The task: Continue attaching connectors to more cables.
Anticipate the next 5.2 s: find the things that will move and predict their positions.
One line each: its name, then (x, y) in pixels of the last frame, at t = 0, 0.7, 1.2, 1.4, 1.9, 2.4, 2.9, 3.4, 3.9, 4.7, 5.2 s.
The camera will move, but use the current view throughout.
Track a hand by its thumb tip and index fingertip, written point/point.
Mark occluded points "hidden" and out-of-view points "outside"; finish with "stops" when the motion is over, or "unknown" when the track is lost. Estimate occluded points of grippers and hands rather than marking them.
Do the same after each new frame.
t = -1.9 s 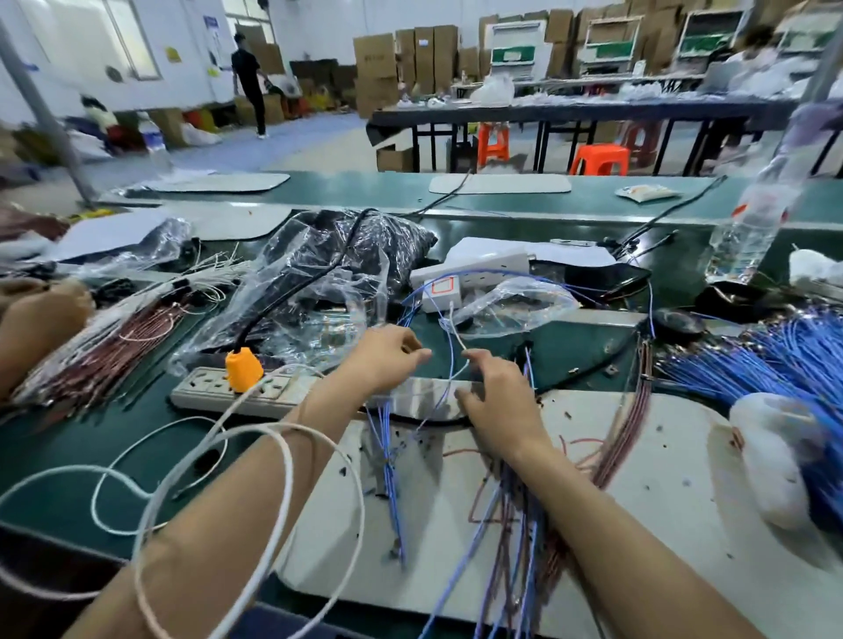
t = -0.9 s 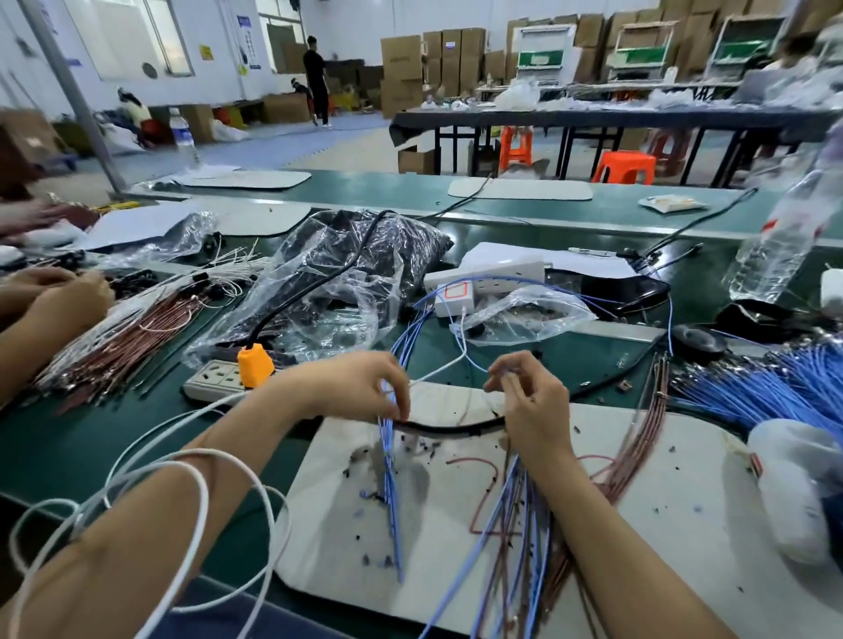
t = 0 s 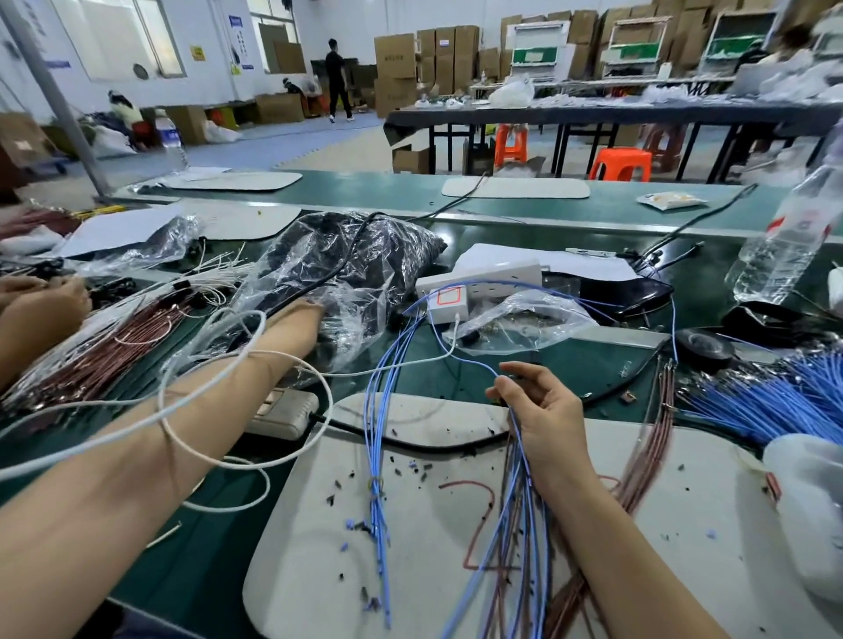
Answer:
blue wire: (515, 424) (524, 360) (689, 366) (688, 379) (687, 389) (691, 391) (715, 442) (715, 453) (722, 467) (735, 463) (697, 422)
black connector housing: hidden (434, 265) (545, 390) (548, 397) (552, 409) (551, 408) (563, 404) (567, 414) (571, 425) (544, 397) (557, 409)
left hand: (319, 317)/(319, 316) (440, 269)/(444, 252) (551, 394)/(550, 380) (552, 403)/(556, 387) (557, 415)/(560, 397) (556, 413)/(560, 394) (561, 406)/(568, 388) (565, 410)/(580, 397) (568, 427)/(577, 408) (547, 406)/(551, 390) (562, 417)/(566, 392)
right hand: (494, 378)/(498, 366) (508, 335)/(520, 328) (660, 374)/(642, 373) (644, 380)/(623, 386) (644, 383)/(622, 385) (642, 386)/(624, 386) (583, 402)/(575, 394) (573, 417)/(580, 417) (578, 434)/(587, 433) (643, 411)/(674, 393) (642, 388)/(597, 397)

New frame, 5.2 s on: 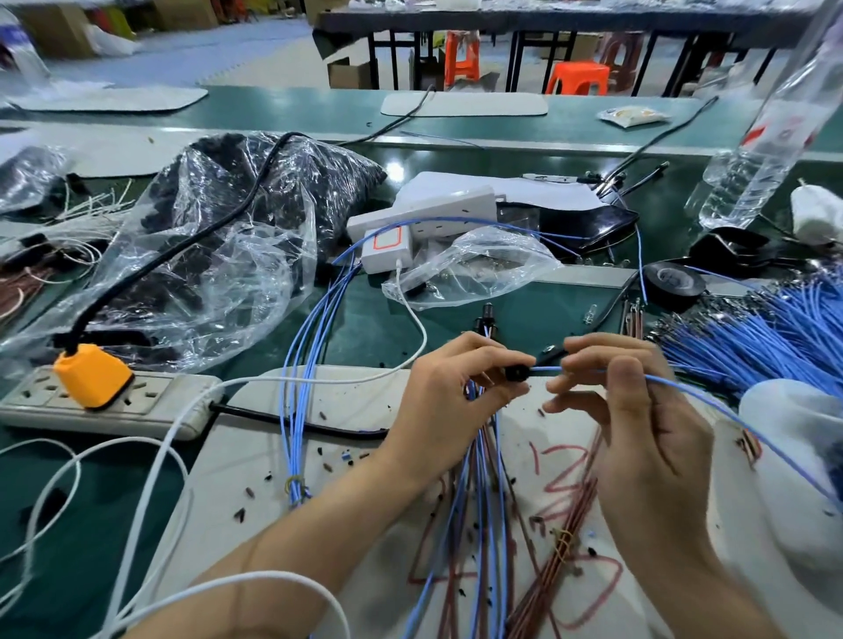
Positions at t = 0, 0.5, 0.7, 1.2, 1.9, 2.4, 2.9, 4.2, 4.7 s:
blue wire: (692, 391) (701, 389) (694, 400) (674, 409) (516, 322) (390, 323) (392, 319) (380, 323) (385, 319)
black connector housing: (516, 373) (519, 377) (523, 382) (552, 383) (653, 344) (545, 382) (550, 383) (546, 392) (553, 384)
left hand: (522, 382)/(527, 352) (524, 385)/(531, 357) (529, 388)/(537, 360) (540, 398)/(525, 388) (387, 297)/(376, 275) (531, 381)/(538, 371) (527, 383)/(528, 377) (524, 390)/(515, 391) (527, 402)/(540, 356)
right hand: (625, 353)/(567, 365) (648, 353)/(588, 375) (612, 358)/(558, 380) (535, 381)/(531, 342) (671, 321)/(713, 322) (525, 389)/(547, 366) (531, 390)/(550, 378) (521, 397)/(551, 387) (531, 386)/(560, 392)

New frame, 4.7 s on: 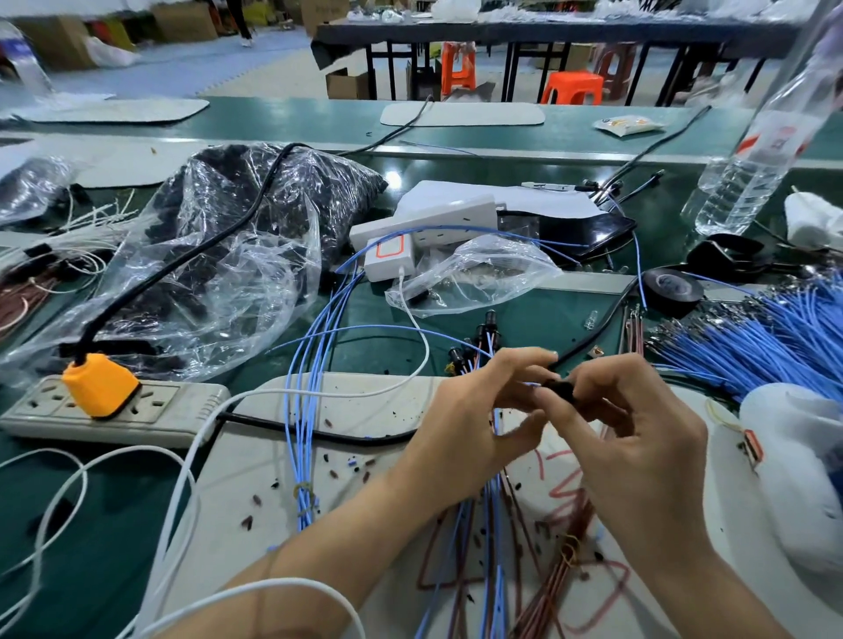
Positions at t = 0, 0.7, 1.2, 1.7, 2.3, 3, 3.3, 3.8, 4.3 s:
blue wire: (393, 327) (387, 321) (385, 328) (354, 317) (381, 315) (387, 327) (389, 328) (389, 327) (372, 332)
black connector housing: (560, 390) (526, 366) (551, 386) (433, 298) (517, 370) (529, 390) (528, 384) (532, 389) (537, 381)
brown wire: hidden (623, 426) (572, 394) (532, 442) (635, 336) (632, 326) (654, 335) (651, 329) (616, 311)
left hand: (534, 407)/(546, 362) (526, 374)/(529, 356) (547, 393)/(557, 375) (439, 313)/(458, 308) (512, 374)/(532, 361) (522, 391)/(535, 372) (522, 382)/(537, 373) (524, 384)/(542, 373) (542, 392)/(542, 369)
right hand: (539, 391)/(568, 397) (607, 400)/(623, 416) (558, 375)/(565, 381) (499, 436)/(534, 420) (627, 350)/(620, 352) (584, 370)/(590, 369) (592, 371)/(602, 370) (576, 372)/(592, 375) (519, 403)/(547, 375)

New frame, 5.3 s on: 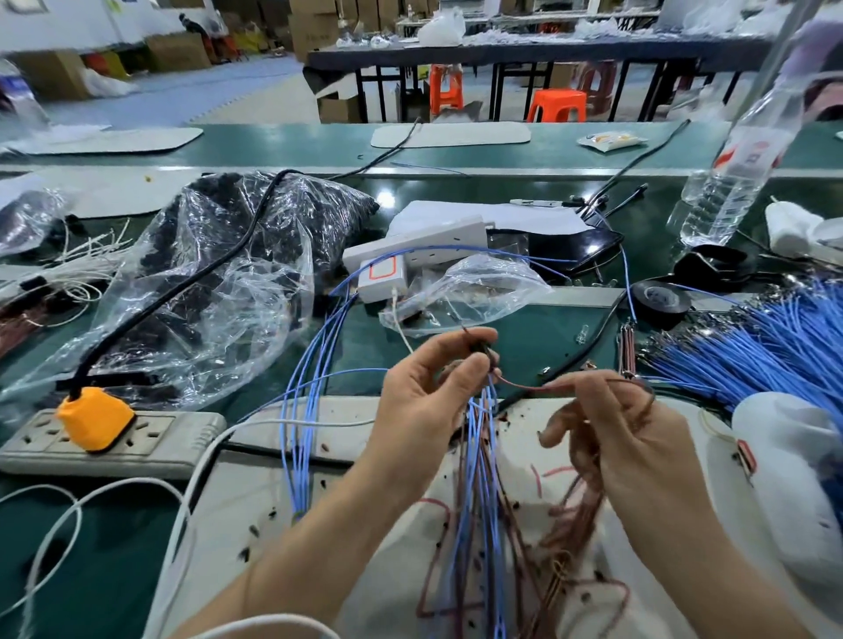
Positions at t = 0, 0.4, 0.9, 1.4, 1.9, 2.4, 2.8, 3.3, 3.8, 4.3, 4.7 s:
blue wire: (336, 374) (319, 383) (350, 375) (345, 376) (348, 373) (353, 373) (357, 377) (352, 377) (340, 373) (310, 359) (312, 354)
black connector housing: (478, 348) (432, 328) (537, 406) (547, 416) (538, 409) (545, 419) (554, 429) (557, 429) (548, 424) (464, 360) (468, 361)
brown wire: (580, 383) (578, 386) (590, 449) hidden hidden hidden hidden hidden hidden (614, 515) (621, 526)
left hand: (485, 361)/(498, 339) (446, 339)/(444, 317) (538, 406)/(539, 377) (547, 421)/(546, 395) (533, 409)/(534, 387) (539, 420)/(542, 397) (551, 426)/(551, 403) (557, 431)/(556, 411) (541, 424)/(546, 404) (474, 364)/(477, 353) (477, 363)/(481, 353)
right hand: (588, 375)/(543, 395) (586, 377)/(559, 411) (525, 412)/(532, 399) (528, 427)/(540, 429) (528, 426)/(521, 399) (527, 424)/(541, 423) (529, 428)/(544, 433) (522, 436)/(529, 414) (521, 426)/(528, 436) (473, 294)/(458, 290) (473, 289)/(465, 287)

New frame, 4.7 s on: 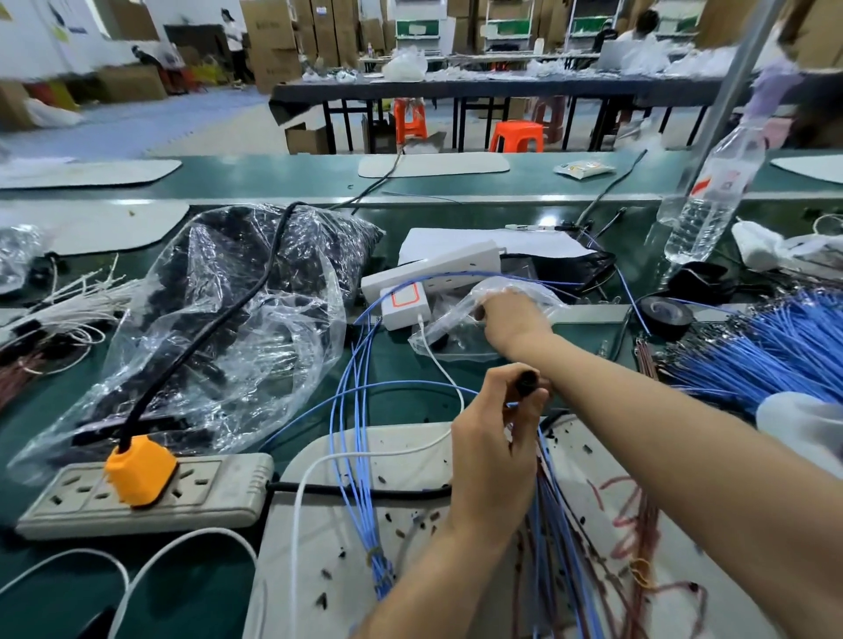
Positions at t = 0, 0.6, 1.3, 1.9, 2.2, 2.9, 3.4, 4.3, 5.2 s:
blue wire: (369, 386) (388, 391) (420, 388) (418, 403) (412, 404) (408, 405) (409, 406) (671, 385) (597, 548)
black connector housing: (526, 383) (546, 393) (570, 422) (574, 427) (572, 427) (581, 447) (577, 439) (704, 357) (535, 370)
brown wire: (703, 529) (713, 544) hidden hidden hidden (726, 539) (741, 561) (587, 548) hidden
small glass fuse: hidden (567, 354) (607, 416) (607, 413) (603, 416) (615, 436) hidden hidden hidden
left hand: (537, 385)/(536, 375) (553, 404)/(558, 380) (589, 427)/(589, 407) (598, 437)/(593, 417) (595, 436)/(588, 417) (608, 459)/(597, 434) (604, 448)/(589, 431) (584, 407)/(608, 383) (351, 410)/(340, 408)
right hand: (494, 313)/(483, 311) (570, 354)/(552, 348) (605, 419)/(611, 403) (620, 414)/(605, 400) (615, 417)/(599, 409) (622, 443)/(612, 447) (607, 434)/(606, 441) (734, 345)/(724, 343) (445, 417)/(438, 405)

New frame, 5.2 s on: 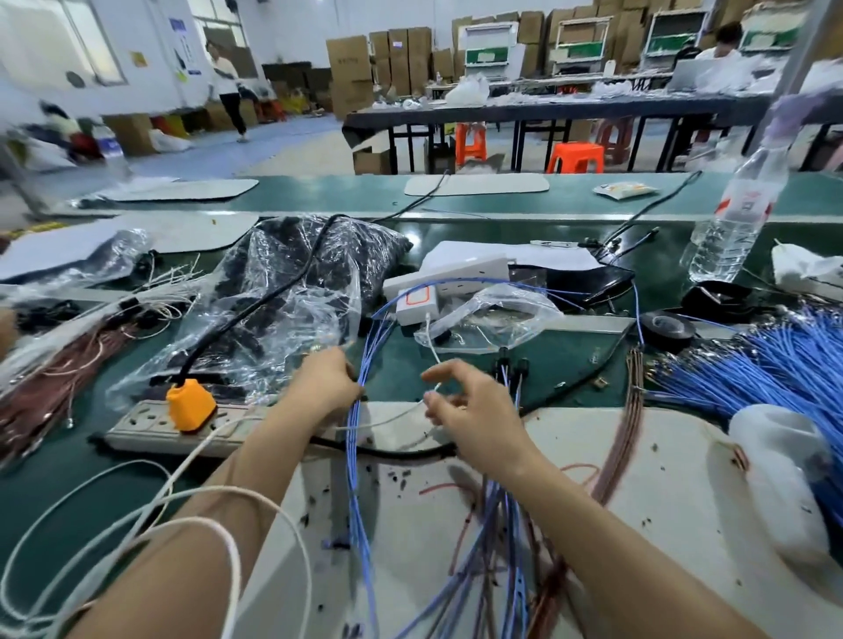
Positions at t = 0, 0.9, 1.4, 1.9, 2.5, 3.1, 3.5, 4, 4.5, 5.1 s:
blue wire: (353, 448) (622, 271) (659, 369) (646, 376) (638, 380) (686, 347) (684, 374) (660, 387) (662, 395) (651, 426)
black connector housing: hidden hidden hidden hidden hidden (526, 397) (515, 386) (520, 394) (528, 401) (543, 414)
left hand: (357, 385)/(349, 384) (397, 438)/(376, 443) (283, 356)/(281, 334) (262, 332)/(257, 341) (294, 331)/(297, 331) (527, 402)/(519, 394) (518, 398)/(527, 373) (523, 404)/(526, 383) (529, 410)/(530, 389) (544, 418)/(538, 394)
right hand: (425, 392)/(419, 381) (583, 247)/(558, 255) (635, 338)/(598, 340) (619, 341)/(592, 370) (568, 379)/(569, 376) (660, 334)/(621, 345) (668, 361)/(622, 371) (641, 366)/(604, 371) (642, 374)/(604, 373) (574, 388)/(544, 392)

